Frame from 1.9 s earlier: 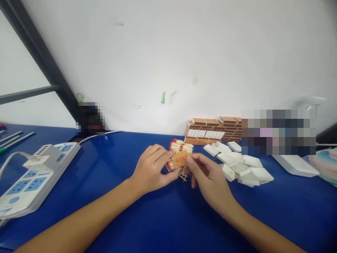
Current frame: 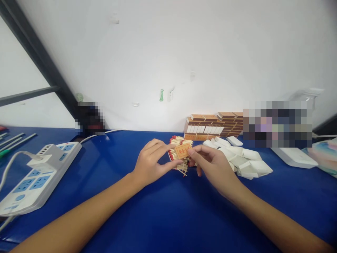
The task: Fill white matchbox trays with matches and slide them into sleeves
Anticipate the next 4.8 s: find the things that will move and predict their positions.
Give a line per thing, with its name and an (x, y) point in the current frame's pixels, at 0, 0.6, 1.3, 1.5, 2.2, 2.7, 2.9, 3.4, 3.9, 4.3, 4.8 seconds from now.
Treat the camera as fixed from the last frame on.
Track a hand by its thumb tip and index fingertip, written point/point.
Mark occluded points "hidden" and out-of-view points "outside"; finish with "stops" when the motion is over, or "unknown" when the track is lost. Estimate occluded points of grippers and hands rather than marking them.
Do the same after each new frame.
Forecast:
orange matchbox sleeve: (183, 151) (193, 143) (241, 110) (232, 109) (227, 112) stops
white matchbox tray: (175, 154) (176, 152) (173, 148) (173, 150) (175, 155) (176, 154) (178, 155) (187, 160) (198, 146) (196, 141) (189, 141)
boxful of red-tipped matches: (173, 154) (177, 153) (174, 147) (175, 148) (177, 153) (178, 152) (179, 154) (186, 157) (198, 146) (195, 145) (184, 147)
left hand: (182, 162)/(176, 148) (180, 160)/(176, 146) (177, 156)/(170, 142) (178, 157)/(171, 144) (180, 161)/(174, 149) (180, 161)/(173, 148) (182, 163)/(176, 149) (189, 168)/(185, 151) (200, 159)/(202, 140) (198, 144)/(198, 139) (182, 149)/(187, 141)
right hand: (188, 148)/(186, 157) (198, 141)/(199, 149) (243, 109)/(248, 116) (237, 104)/(243, 112) (220, 116)/(225, 113) (206, 127)/(209, 131) (189, 148)/(188, 154) (190, 153)/(188, 159) (201, 142)/(204, 147) (199, 141)/(200, 145) (193, 144)/(193, 146)

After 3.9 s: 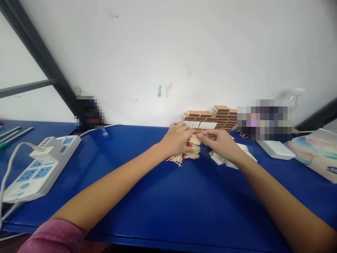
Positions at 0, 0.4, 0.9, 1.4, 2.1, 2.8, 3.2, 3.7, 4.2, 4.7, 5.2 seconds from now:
white matchbox tray: (193, 139) (191, 135) (185, 134) (184, 135) (193, 127) (232, 111) (222, 131) (213, 133) (211, 130) (188, 135) (185, 132)
boxful of red-tipped matches: (193, 141) (190, 139) (180, 142) (180, 142) (180, 142) (180, 142) (180, 142) (180, 142) (180, 142) hidden hidden
left hand: (195, 151)/(196, 134) (192, 138)/(193, 133) (178, 142)/(183, 135) (179, 143)/(185, 138) (146, 131)/(148, 120) (151, 131)/(150, 119) (153, 133)/(151, 125) (150, 131)/(146, 125) (165, 130)/(162, 127) (186, 142)/(184, 138) (180, 137)/(181, 131)
right hand: (195, 135)/(198, 141) (194, 134)/(194, 139) (188, 138)/(189, 139) (188, 139)/(187, 138) (200, 133)/(195, 130) (239, 116)/(236, 114) (224, 129)/(224, 133) (215, 132)/(215, 135) (213, 131)/(212, 134) (195, 140)/(189, 140) (193, 132)/(192, 136)

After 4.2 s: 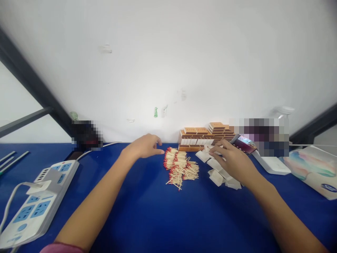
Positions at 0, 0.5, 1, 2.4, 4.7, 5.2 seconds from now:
white matchbox tray: (209, 151) (186, 159) (184, 155) (214, 183) stops
left hand: (164, 153)/(161, 147) (185, 165)/(183, 160) (179, 158)/(180, 152) (193, 210)/(187, 192) unknown
right hand: (211, 152)/(210, 153) (194, 165)/(188, 163) (192, 156)/(191, 157) (224, 155)/(231, 158) (193, 166)/(200, 173) (192, 166)/(200, 172)

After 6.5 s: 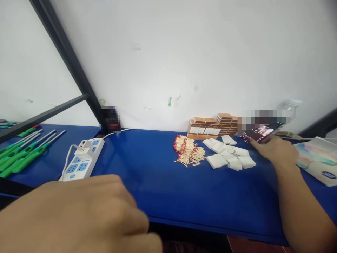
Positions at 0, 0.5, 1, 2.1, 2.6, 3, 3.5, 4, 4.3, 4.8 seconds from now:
white matchbox tray: (217, 161) (217, 161) (217, 161) (217, 161) (217, 161) (187, 162) (188, 176) (187, 171) (187, 170) (183, 174)
right hand: (250, 141)/(261, 144) (253, 144)/(262, 142) (257, 139)/(275, 140) (221, 141)/(223, 145) (218, 137)/(219, 141) (196, 157)/(198, 161) (203, 156)/(203, 158) (199, 163)/(201, 165) (199, 163)/(203, 166) (200, 165)/(202, 168)

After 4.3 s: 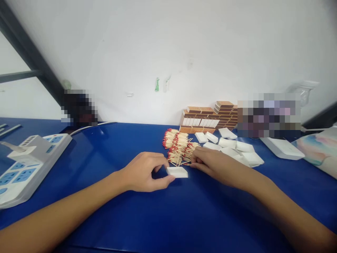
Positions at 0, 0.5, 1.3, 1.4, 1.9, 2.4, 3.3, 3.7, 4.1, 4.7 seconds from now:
white matchbox tray: (177, 172) (172, 179) (176, 182) (176, 181) (176, 180) (177, 176) (177, 176) (176, 185) (177, 180) (177, 185)
first pinch of red-tipped matches: hidden (189, 166) (189, 166) (189, 166) (191, 165) (178, 171) (176, 181) (174, 188) (174, 183) (174, 188)
left hand: (173, 179)/(166, 174) (168, 175)/(170, 174) (176, 189)/(180, 176) (177, 191)/(180, 175) (174, 194)/(169, 175) (177, 187)/(170, 171) (177, 187)/(171, 172) (175, 198)/(166, 181) (173, 189)/(167, 176) (173, 194)/(168, 179)
right hand: (193, 163)/(198, 167) (195, 165)/(197, 169) (194, 165)/(197, 169) (194, 166)/(197, 170) (197, 166)/(200, 169) (183, 175)/(185, 176) (181, 173)/(187, 179) (187, 169)/(191, 171) (186, 170)/(191, 175) (180, 167)/(182, 170)

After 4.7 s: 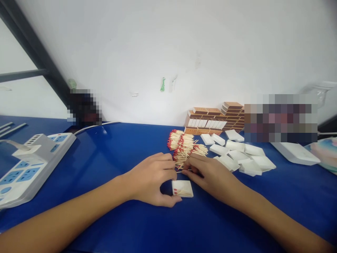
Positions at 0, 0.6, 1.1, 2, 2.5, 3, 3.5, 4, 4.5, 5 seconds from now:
white matchbox tray: (183, 188) (183, 184) (183, 183) (183, 181) (183, 182) (182, 179) (182, 176) (181, 176) (181, 176) (181, 170)
first pinch of red-tipped matches: (181, 193) (182, 187) (182, 187) (181, 185) (182, 185) (181, 182) (181, 179) (181, 180) (180, 180) (181, 176)
second pinch of red-tipped matches: hidden hidden hidden (187, 165) (186, 160) (185, 161) (183, 172) (183, 173) stops
left hand: (179, 198)/(174, 183) (181, 194)/(174, 179) (182, 192)/(176, 178) (182, 191)/(175, 177) (182, 191)/(176, 177) (182, 188)/(175, 175) (181, 185)/(174, 173) (180, 185)/(173, 172) (179, 185)/(174, 171) (180, 178)/(175, 166)
right hand: (186, 170)/(189, 173) (190, 169)/(193, 172) (190, 167)/(193, 172) (192, 162)/(193, 167) (192, 160)/(187, 161) (191, 160)/(190, 163) (185, 173)/(185, 177) (187, 171)/(188, 176) (187, 172)/(191, 178) (194, 158)/(195, 164)

